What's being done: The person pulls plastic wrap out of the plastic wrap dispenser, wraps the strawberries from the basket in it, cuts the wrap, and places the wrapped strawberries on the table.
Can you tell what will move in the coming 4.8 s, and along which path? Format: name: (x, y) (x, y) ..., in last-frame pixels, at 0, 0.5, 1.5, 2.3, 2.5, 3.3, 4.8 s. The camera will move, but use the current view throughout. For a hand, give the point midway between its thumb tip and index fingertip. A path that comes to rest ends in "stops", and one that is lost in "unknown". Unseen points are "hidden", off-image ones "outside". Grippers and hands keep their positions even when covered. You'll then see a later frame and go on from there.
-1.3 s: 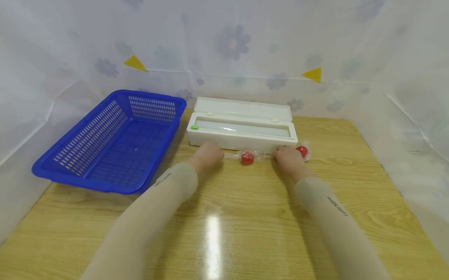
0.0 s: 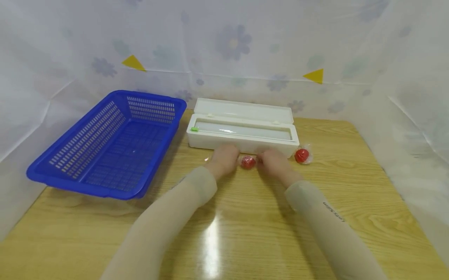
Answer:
red strawberry: (248, 163) (244, 160) (237, 155) (241, 155) (239, 153) (243, 153) (241, 156)
clear plastic wrap sheet: (248, 161) (244, 159) (237, 157) (241, 157) stops
left hand: (238, 160) (236, 159) (239, 147) (243, 147) (241, 145) (241, 144) (239, 149)
right hand: (259, 164) (256, 166) (245, 162) (248, 170) (248, 166) (248, 149) (243, 152)

